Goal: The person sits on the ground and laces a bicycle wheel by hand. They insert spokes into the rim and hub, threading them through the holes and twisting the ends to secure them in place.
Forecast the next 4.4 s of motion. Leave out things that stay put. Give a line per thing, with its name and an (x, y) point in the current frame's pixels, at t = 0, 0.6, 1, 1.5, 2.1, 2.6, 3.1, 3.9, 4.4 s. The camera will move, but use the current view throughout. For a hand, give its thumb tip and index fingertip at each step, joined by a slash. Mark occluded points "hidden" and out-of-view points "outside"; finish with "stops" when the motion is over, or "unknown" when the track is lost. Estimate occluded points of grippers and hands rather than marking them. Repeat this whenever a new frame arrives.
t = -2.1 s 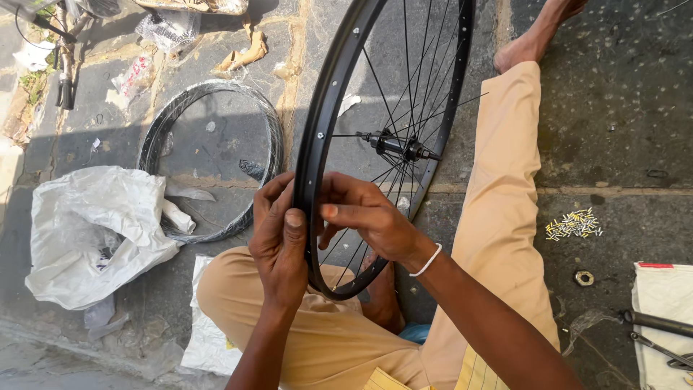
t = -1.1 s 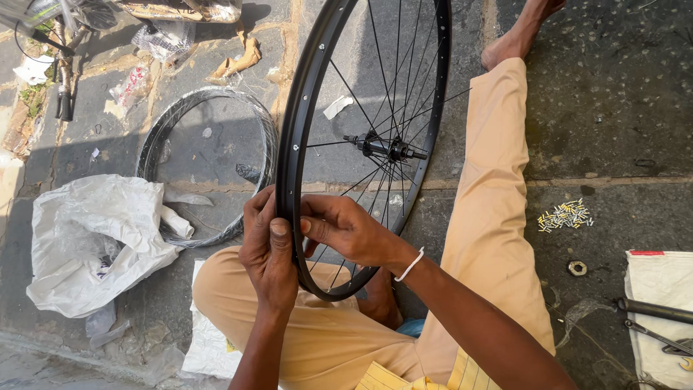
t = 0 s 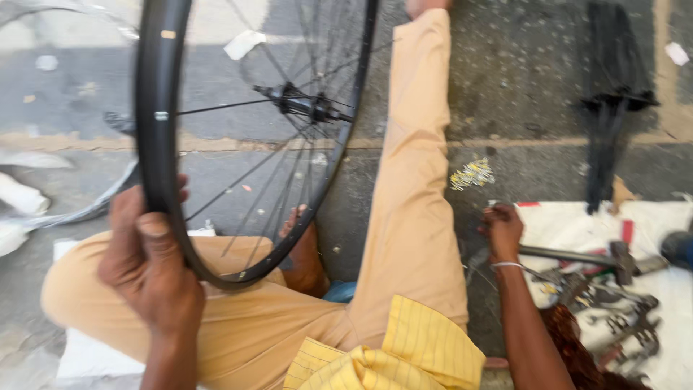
black spoked bicycle wheel: (276, 103) (286, 105) (291, 112) (291, 111) (290, 105) (291, 101) (297, 96) (302, 94) (308, 65)
small round metal spoke wrench: (437, 208) (205, 209) (206, 229) (206, 228) (206, 216) (214, 209) (218, 196) (416, 107) (454, 171)
left hand: (156, 220)/(169, 188) (177, 222)/(175, 186) (183, 232)/(173, 191) (172, 228)/(187, 225) (170, 219)/(190, 226) (194, 211)/(211, 199) (188, 192)/(203, 188) (291, 222)/(240, 197) (313, 180)/(277, 153)
right hand: (486, 205)/(493, 198) (226, 226)/(230, 186) (225, 233)/(214, 193) (214, 239)/(198, 191) (217, 237)/(190, 206) (223, 217)/(228, 197) (226, 210)/(234, 195) (408, 123)/(416, 120) (468, 232)/(481, 229)

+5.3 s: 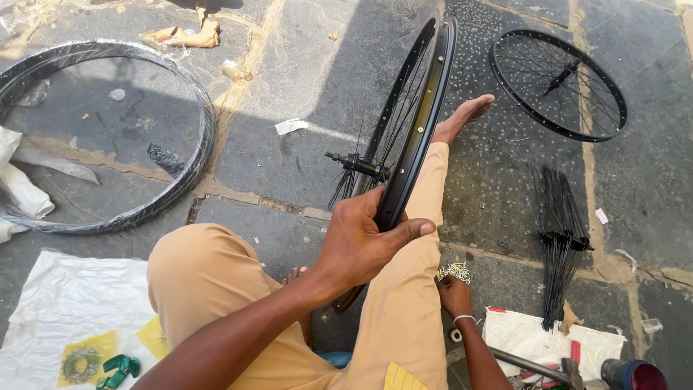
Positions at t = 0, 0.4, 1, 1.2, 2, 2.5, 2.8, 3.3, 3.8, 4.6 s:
black spoked bicycle wheel: (384, 168) (379, 167) (367, 171) (368, 170) (391, 170) (404, 170) (406, 171) (405, 172) (395, 173) (386, 130)
left hand: (431, 226)/(395, 226) (431, 230)/(402, 220) (423, 230)/(406, 215) (417, 229)/(399, 216) (388, 204)/(382, 177) (323, 234)/(322, 201) (318, 237)/(319, 204) (320, 238)/(319, 205) (316, 239)/(316, 208) (385, 27)/(358, 48)
right hand: (439, 284)/(441, 284) (471, 228)/(465, 227) (405, 218)/(403, 184) (406, 218)/(406, 181) (395, 208)/(374, 194) (352, 248)/(337, 215) (342, 248)/(327, 214) (340, 254)/(331, 217) (318, 241)/(301, 229) (500, 250)/(492, 247)

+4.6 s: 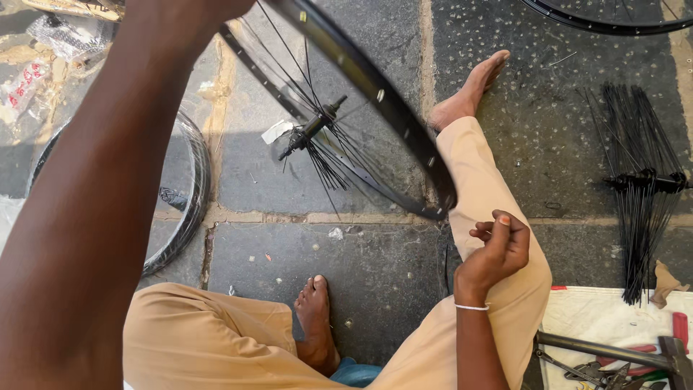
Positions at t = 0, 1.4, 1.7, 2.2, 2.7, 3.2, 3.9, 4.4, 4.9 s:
black spoked bicycle wheel: (323, 114) (288, 162) (216, 170) (281, 174) (264, 182) (289, 163) (272, 171) (248, 164) (265, 161)
left hand: outside/(256, 33) (217, 165)/(164, 93) (201, 159)/(170, 96) (203, 176)/(196, 144) (253, 211)/(236, 162) (266, 209)/(245, 175) (275, 218)/(272, 160) (272, 219)/(237, 178) (288, 226)/(269, 184)
right hand: (502, 214)/(494, 211) (380, 137)/(383, 139) (314, 149)/(315, 136) (352, 164)/(344, 154) (305, 212)/(296, 197) (326, 180)/(332, 181) (282, 171)/(284, 162) (501, 234)/(508, 233) (464, 251)/(474, 253)

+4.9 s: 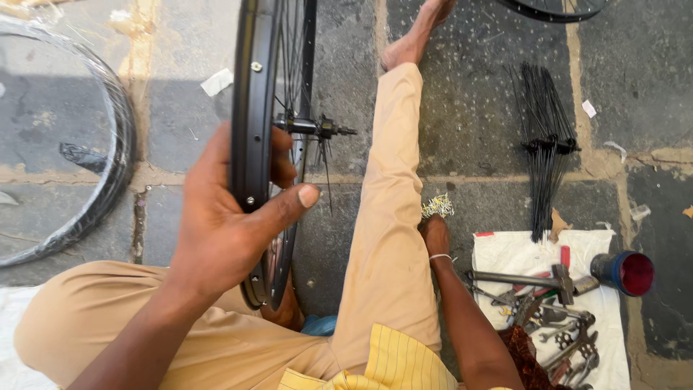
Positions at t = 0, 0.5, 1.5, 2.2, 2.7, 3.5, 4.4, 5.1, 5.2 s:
black spoked bicycle wheel: (284, 127) (274, 145) (268, 156) (314, 154) (303, 154) (301, 169) (308, 158) (304, 106) (293, 103)
left hand: (312, 197)/(285, 152) (334, 191)/(301, 134) (266, 142)/(264, 123) (237, 173)/(248, 139) (214, 181)/(235, 162) (259, 203)/(243, 165) (230, 244)/(211, 183) (300, 195)/(279, 151) (303, 193)/(269, 160)
right hand: (420, 227)/(429, 228) (383, 129)/(370, 122) (308, 148)/(285, 150) (266, 165)/(247, 175) (267, 177)/(257, 204) (283, 188)/(268, 212) (317, 187)/(316, 178) (298, 157)/(300, 116) (331, 168)/(340, 131)

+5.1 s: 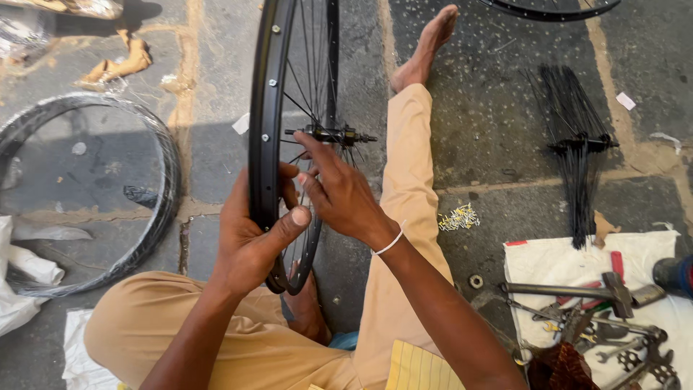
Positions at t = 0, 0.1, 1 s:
black spoked bicycle wheel: (303, 134) (293, 132) (278, 139)
left hand: (304, 215)/(284, 176) (307, 213)/(276, 185) (327, 204)/(306, 187)
right hand: (305, 181)/(304, 143) (339, 189)/(345, 154) (470, 220)/(475, 212)

